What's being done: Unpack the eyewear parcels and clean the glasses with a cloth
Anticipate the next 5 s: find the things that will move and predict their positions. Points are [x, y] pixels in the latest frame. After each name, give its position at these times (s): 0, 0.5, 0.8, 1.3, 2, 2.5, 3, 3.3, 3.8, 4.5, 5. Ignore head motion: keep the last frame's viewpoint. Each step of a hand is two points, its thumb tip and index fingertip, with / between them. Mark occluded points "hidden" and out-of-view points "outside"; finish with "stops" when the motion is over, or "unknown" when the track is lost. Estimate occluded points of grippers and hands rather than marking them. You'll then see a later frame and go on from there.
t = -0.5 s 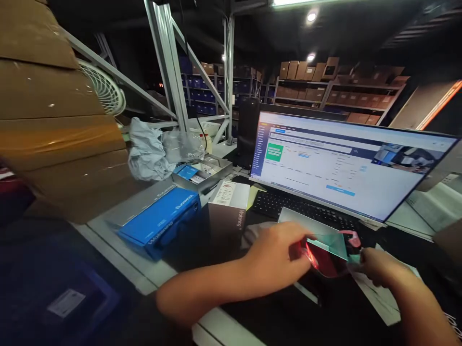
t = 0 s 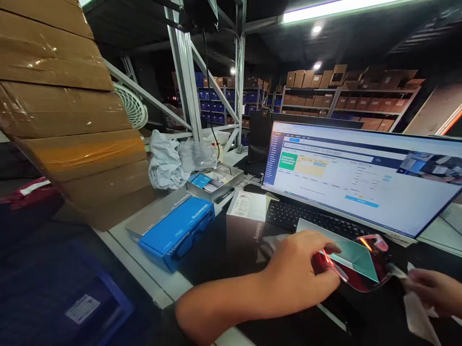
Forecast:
pink-framed sunglasses with red mirrored lens: [355, 262] [345, 244] [350, 253] [356, 252] [358, 255] [362, 263] [364, 245] [352, 249] [359, 258] [372, 271] [378, 276]
light grey cleaning cloth: hidden hidden [378, 289] [380, 282] [383, 291] [443, 273] [363, 258] [373, 248] [373, 266] [393, 291] [402, 301]
left hand: [331, 270]/[344, 261] [323, 252]/[335, 226] [330, 258]/[344, 232] [337, 267]/[364, 254] [334, 264]/[362, 251] [327, 258]/[356, 244] [330, 262]/[355, 244] [326, 251]/[344, 233] [330, 259]/[346, 230] [339, 271]/[358, 242] [337, 273]/[357, 240]

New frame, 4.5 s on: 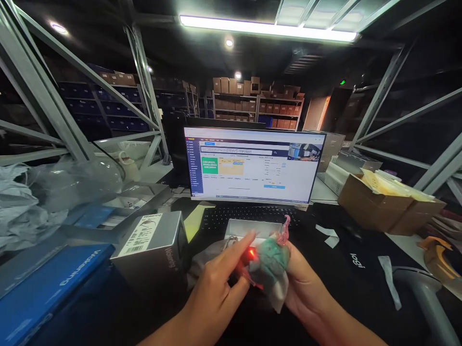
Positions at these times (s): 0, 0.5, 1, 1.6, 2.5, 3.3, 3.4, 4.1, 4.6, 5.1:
pink-framed sunglasses with red mirrored lens: [266, 257] [267, 260] [264, 255] [258, 250] [257, 252] [247, 268] [244, 269] [253, 274] [254, 276] [253, 265]
light grey cleaning cloth: [272, 271] [280, 274] [287, 278] [304, 230] [309, 246] [257, 285] [258, 280] [268, 288] [271, 287] [298, 233]
left hand: [245, 270]/[253, 235] [242, 273]/[249, 235] [243, 269]/[252, 234] [237, 260]/[249, 230] [230, 258]/[250, 232] [236, 260]/[247, 241] [235, 259]/[243, 240] [234, 259]/[245, 243] [237, 260]/[247, 246] [227, 254]/[238, 238]
right hand: [272, 254]/[266, 242] [274, 270]/[285, 266] [287, 253]/[291, 255] [305, 241]/[308, 245] [309, 215]/[311, 215] [275, 286]/[271, 286] [268, 301]/[261, 310] [267, 259]/[286, 272] [262, 258]/[287, 271] [307, 213]/[321, 228]

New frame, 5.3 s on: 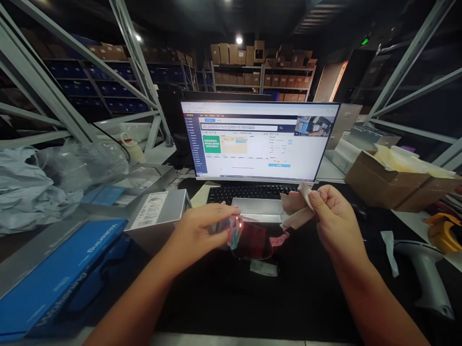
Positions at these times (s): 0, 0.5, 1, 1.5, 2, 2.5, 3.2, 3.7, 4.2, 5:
pink-framed sunglasses with red mirrored lens: [256, 238] [261, 239] [249, 242] [257, 249] [256, 247] [257, 252] [259, 225] [255, 224] [255, 221] [256, 219]
light grey cleaning cloth: [297, 207] [293, 204] [269, 250] [261, 266] [260, 264] [283, 259] [265, 217] [250, 231] [275, 232] [269, 233]
left hand: [232, 227]/[241, 212] [237, 229]/[248, 215] [240, 230]/[252, 217] [243, 239]/[255, 231] [244, 241]/[256, 233] [239, 240]/[250, 226] [233, 229]/[241, 213] [234, 227]/[238, 205] [229, 227]/[237, 204] [231, 224]/[241, 205]
right hand: [310, 189]/[321, 201] [307, 194]/[308, 198] [262, 253]/[274, 231] [257, 256]/[288, 255] [255, 262]/[286, 252] [287, 265]/[308, 252] [281, 202]/[278, 200] [260, 244]/[243, 234] [277, 227]/[264, 208] [269, 232]/[259, 212]

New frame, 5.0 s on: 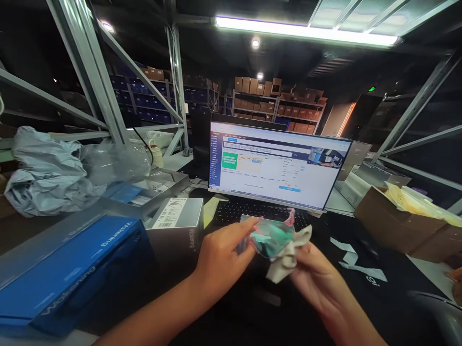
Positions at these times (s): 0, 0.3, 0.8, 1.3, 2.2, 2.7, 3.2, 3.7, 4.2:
pink-framed sunglasses with red mirrored lens: [273, 237] [269, 238] [260, 248] [284, 215] [285, 237] [284, 233] [274, 237] [283, 229] [276, 247]
light grey cleaning cloth: [286, 253] [307, 251] [268, 266] [289, 239] [285, 262] [286, 253] [293, 247] [284, 242] [291, 222]
left hand: [248, 239]/[259, 221] [243, 237]/[259, 222] [253, 246]/[262, 241] [247, 245]/[254, 224] [256, 261]/[282, 250] [268, 262]/[274, 245] [256, 252]/[265, 253] [268, 259]/[271, 261] [268, 256]/[274, 260]
right hand: [287, 251]/[276, 231] [314, 244]/[309, 230] [277, 269]/[270, 274] [288, 245]/[307, 259] [281, 261]/[318, 272] [292, 244]/[314, 262] [311, 233]/[318, 238] [280, 277]/[261, 254] [297, 245]/[283, 234]

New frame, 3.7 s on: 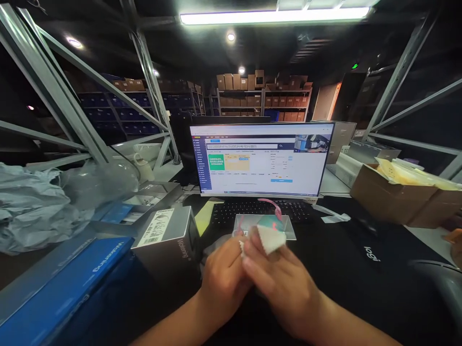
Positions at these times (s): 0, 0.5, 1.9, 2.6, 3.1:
pink-framed sunglasses with red mirrored lens: [269, 225] [265, 244] [270, 239] [269, 238] [266, 235]
light grey cleaning cloth: [269, 238] [276, 217] [269, 232] [271, 235] [276, 241]
left hand: [256, 258]/[259, 259] [258, 254]/[264, 258] [251, 259]/[256, 262] [255, 261]/[255, 268] [249, 251]/[253, 255]
right hand: [268, 275]/[245, 255] [283, 239]/[266, 231] [274, 233]/[270, 219] [270, 250]/[268, 251] [285, 242]/[278, 245]

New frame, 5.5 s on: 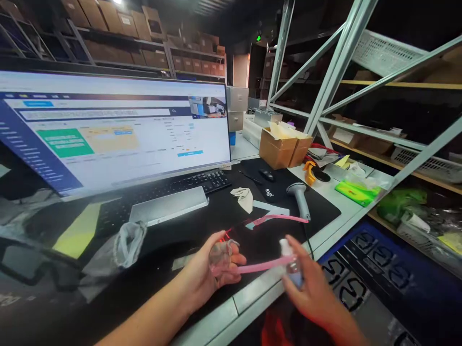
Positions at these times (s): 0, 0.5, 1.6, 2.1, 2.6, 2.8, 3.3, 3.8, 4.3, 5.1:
pink-framed sunglasses with red mirrored lens: [242, 245] hidden [208, 219] [191, 219] [218, 232] [216, 242] [209, 231] [203, 230] [203, 222] [197, 221]
light grey cleaning cloth: [243, 198] [243, 198] [243, 198] [236, 187] [190, 217] [191, 231] [206, 214] [208, 216] [225, 200] [224, 209]
small spray bottle with blue label: [292, 265] [266, 261] [333, 191] stops
right hand: [290, 269]/[293, 235] [266, 265]/[262, 239] [307, 173]/[311, 162] [244, 173]/[244, 171] [213, 226]/[183, 223] [208, 231]/[186, 232] [222, 217]/[201, 215] [221, 221]/[204, 218] [238, 207]/[224, 200] [235, 209]/[229, 210]

